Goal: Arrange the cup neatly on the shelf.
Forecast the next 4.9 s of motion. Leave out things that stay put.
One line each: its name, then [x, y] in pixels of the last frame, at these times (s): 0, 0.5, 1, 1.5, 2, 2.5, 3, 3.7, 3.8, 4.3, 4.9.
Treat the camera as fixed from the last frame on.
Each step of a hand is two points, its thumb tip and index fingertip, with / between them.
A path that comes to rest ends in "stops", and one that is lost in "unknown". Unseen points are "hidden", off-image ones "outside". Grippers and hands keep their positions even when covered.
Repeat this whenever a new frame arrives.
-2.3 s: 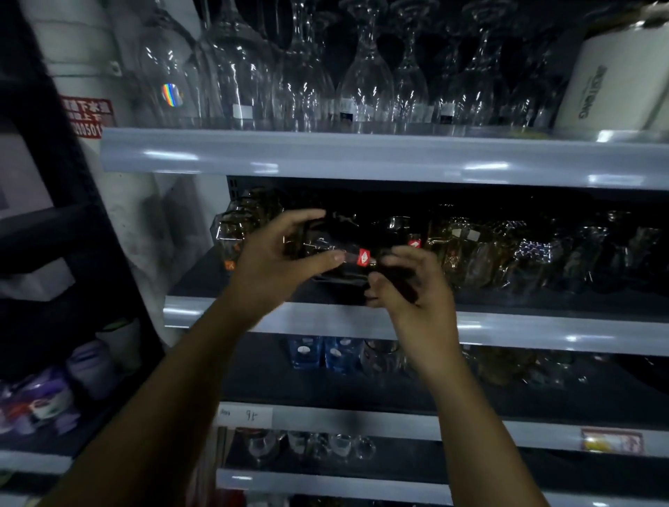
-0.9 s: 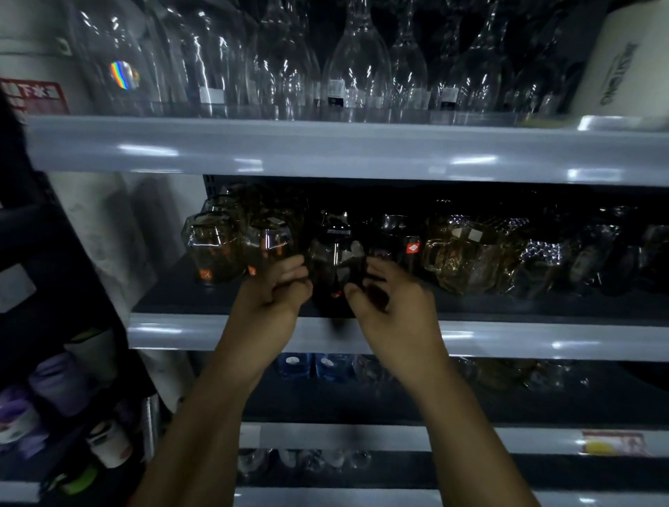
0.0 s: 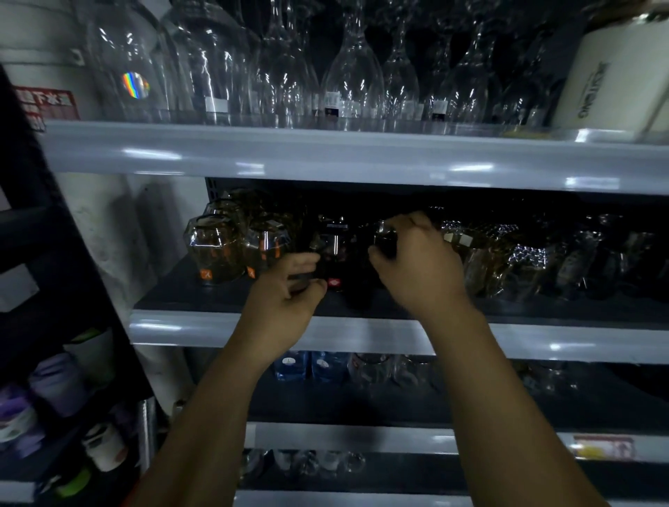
dark faceted glass mug: [388, 240] [376, 259] [391, 265] [395, 265] [386, 264] [391, 261] [394, 256] stops
amber dimpled glass mug: [465, 261] [465, 261] [465, 261] [465, 261] [465, 261] [465, 261] [465, 261] [468, 246] [474, 249] [507, 255] [508, 273]
left hand: [322, 282]/[320, 255] [353, 279]/[345, 252] [393, 257]/[375, 236] [421, 278]/[397, 239] [335, 275]/[309, 246] [338, 271]/[309, 250] [340, 272]/[311, 250] [365, 286]/[357, 266] [383, 289]/[380, 268] [450, 304]/[451, 287] [478, 273]/[448, 251]
right hand: [374, 246]/[387, 230] [398, 264]/[401, 265] [442, 274]/[442, 256] [376, 295]/[404, 238] [364, 280]/[405, 255] [376, 278]/[414, 258] [385, 271]/[420, 263] [456, 256]/[469, 244] [452, 254]/[461, 245] [478, 252]/[475, 254] [502, 287]/[490, 286]

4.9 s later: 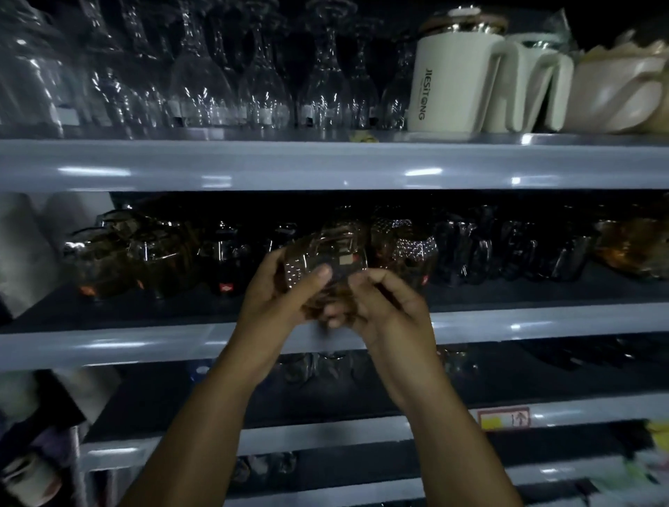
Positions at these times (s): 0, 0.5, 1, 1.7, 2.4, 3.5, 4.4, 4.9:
amber dimpled glass mug: [324, 272] [321, 295] [360, 265] [342, 276] [346, 273] [356, 258] stops
left hand: [330, 271]/[317, 251] [314, 324]/[342, 251] [270, 260]/[290, 239] [334, 291]/[324, 252] [356, 286]/[339, 241] [359, 272]/[334, 231] [424, 279]/[414, 254] [473, 279]/[463, 256]
right hand: [355, 282]/[346, 283] [353, 301]/[339, 270] [347, 278]/[368, 245] [340, 292]/[364, 255] [401, 266]/[406, 237] [401, 273]/[432, 235] [481, 260]/[499, 252] [492, 257]/[490, 261]

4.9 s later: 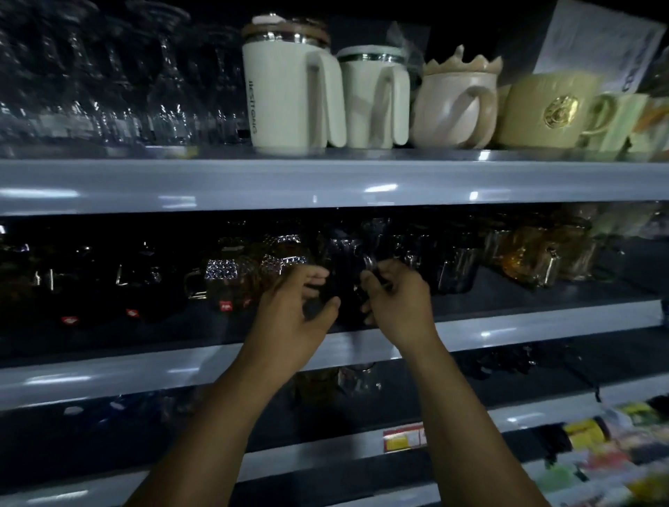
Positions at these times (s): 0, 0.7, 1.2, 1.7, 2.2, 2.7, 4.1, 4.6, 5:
tall smoky glass mug: [343, 268] [360, 261] [373, 268] [375, 285] [384, 286] [378, 281] [374, 263] stops
tall smoky glass mug: [402, 254] [393, 257] [401, 268] [402, 257] [402, 257] [402, 257] [402, 257] [411, 260] [431, 298]
left hand: [337, 299]/[329, 274] [383, 280]/[359, 265] [365, 296]/[358, 301] [329, 280]/[338, 277] [325, 275]/[337, 261] [300, 288]/[291, 256] [343, 287]/[340, 264] [399, 288]/[388, 264] [456, 287]/[414, 245]
right hand: [367, 273]/[366, 278] [403, 259]/[404, 272] [427, 261]/[427, 272] [404, 287]/[415, 246] [364, 285]/[358, 238] [352, 273]/[364, 234] [415, 266]/[428, 255] [439, 255]/[431, 273] [484, 276]/[477, 297]

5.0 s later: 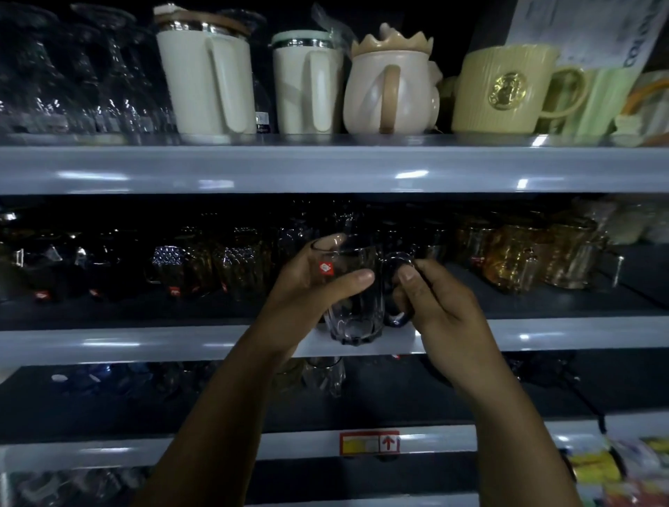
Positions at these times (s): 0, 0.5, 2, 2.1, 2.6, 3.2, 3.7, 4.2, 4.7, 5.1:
tall smoky glass mug: [349, 293] [362, 275] [350, 257] [350, 257] [350, 261] [352, 255] stops
short dark glass mug: [431, 247] [431, 247] [431, 247] [431, 247] [431, 247] [426, 254] [473, 265] [496, 265] [447, 271] [445, 265]
left hand: [367, 282]/[347, 237] [356, 248]/[374, 262] [295, 271]/[283, 226] [299, 278]/[281, 237] [304, 282]/[298, 257] [408, 287]/[402, 267] [447, 262]/[435, 278] [430, 242]/[440, 288] [417, 272]/[428, 264] [418, 275]/[413, 262]
right hand: [403, 272]/[394, 294] [361, 298]/[402, 245] [339, 283]/[362, 270] [340, 283]/[359, 272] [370, 280]/[369, 275] [410, 279]/[436, 249] [447, 299]/[454, 249] [456, 281]/[484, 227] [420, 244]/[445, 232] [440, 266]/[451, 237]

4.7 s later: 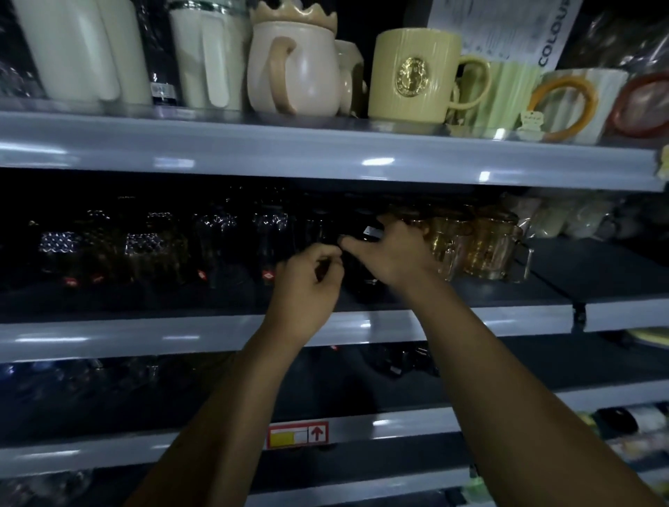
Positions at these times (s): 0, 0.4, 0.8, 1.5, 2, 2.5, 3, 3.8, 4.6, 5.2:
short dark glass mug: [365, 261] [366, 257] [357, 257] [350, 253] stops
smooth amber glass mug: [447, 247] [447, 247] [447, 247] [447, 247] [441, 248] [446, 274] [481, 281] [487, 255] [451, 256] [453, 251]
left hand: [336, 263]/[346, 255] [339, 266]/[337, 252] [328, 274]/[332, 242] [338, 271]/[334, 245] [415, 273]/[416, 253] [481, 283]/[466, 257] [545, 254]/[508, 258] [463, 257]/[441, 250] [436, 269]/[426, 251] [434, 273]/[429, 248]
right hand: [339, 234]/[371, 222] [361, 256]/[377, 228] [357, 267]/[379, 236] [354, 261]/[371, 248] [452, 258]/[465, 257] [483, 258]/[487, 278] [549, 238]/[538, 257] [512, 253]/[511, 223] [468, 269]/[485, 238] [467, 274]/[475, 248]

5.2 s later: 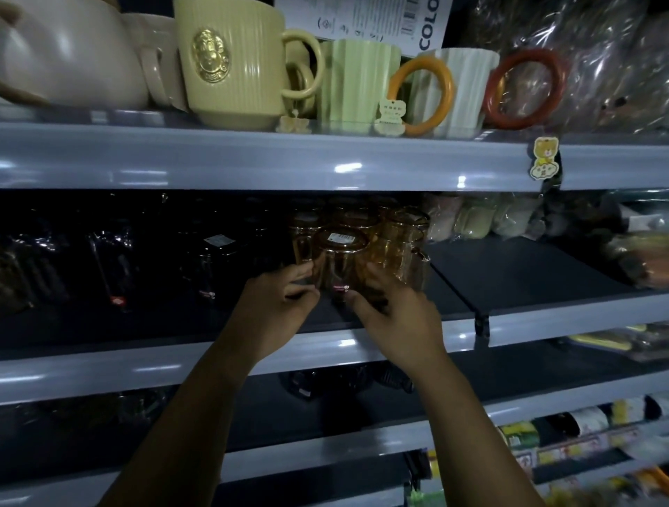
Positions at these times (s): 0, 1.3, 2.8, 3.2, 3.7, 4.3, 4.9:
smooth amber glass mug: [399, 259] [419, 274] [440, 270] [407, 265] [405, 266] [405, 263] [398, 261]
left hand: [316, 289]/[316, 258] [393, 292]/[384, 257] [342, 271]/[312, 253] [347, 280]/[320, 252] [346, 282]/[321, 252] [349, 282]/[324, 254] [350, 287]/[333, 264]
right hand: [349, 289]/[365, 257] [445, 244]/[442, 262] [424, 271]/[461, 222] [401, 275]/[422, 223] [396, 278]/[419, 232] [400, 272]/[421, 229] [392, 269]/[418, 232]

